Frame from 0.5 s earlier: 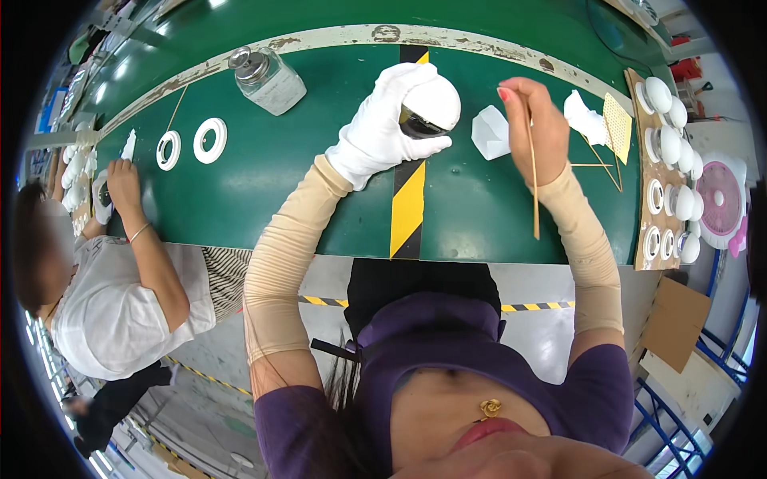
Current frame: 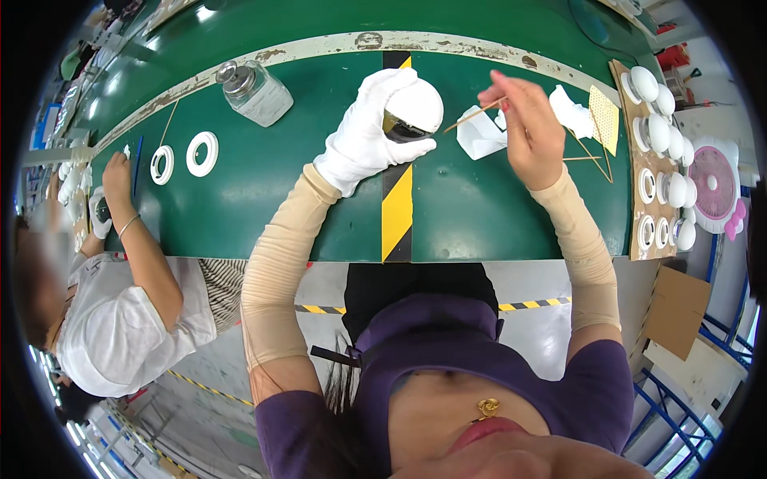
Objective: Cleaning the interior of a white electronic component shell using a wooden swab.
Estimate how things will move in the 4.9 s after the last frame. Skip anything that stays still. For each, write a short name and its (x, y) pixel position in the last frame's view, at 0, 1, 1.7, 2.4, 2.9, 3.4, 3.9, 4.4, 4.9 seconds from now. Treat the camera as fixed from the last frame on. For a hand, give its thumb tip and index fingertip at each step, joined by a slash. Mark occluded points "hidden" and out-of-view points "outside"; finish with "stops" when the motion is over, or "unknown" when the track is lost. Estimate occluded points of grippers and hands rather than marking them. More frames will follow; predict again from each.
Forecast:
long thin wooden swab: (482, 110) (490, 149) (473, 167) (473, 164) (475, 166) (471, 169) (472, 171) (464, 165) (463, 175)
right hand: (505, 105)/(490, 73) (432, 139)/(430, 124) (434, 144)/(431, 134) (439, 139)/(454, 139) (446, 137)/(461, 142) (437, 136)/(457, 143) (437, 137)/(455, 144) (430, 135)/(444, 141) (428, 133)/(442, 140)

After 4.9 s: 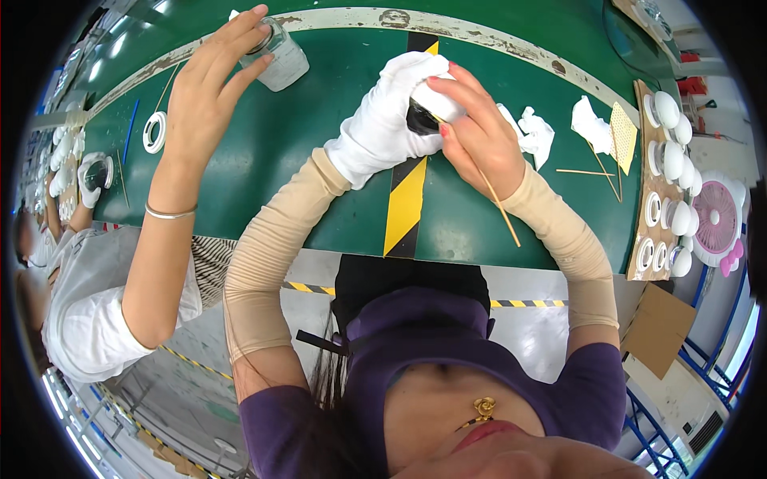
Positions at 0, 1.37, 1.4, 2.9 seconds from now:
long thin wooden swab: (482, 176) (480, 174) (481, 173) (500, 134)
left hand: (443, 133)/(444, 65) (440, 132)/(441, 65) (440, 130)/(440, 65) (419, 109)/(413, 101)
right hand: (450, 126)/(464, 136) (442, 124)/(461, 134) (439, 124)/(461, 133) (476, 103)/(458, 104)

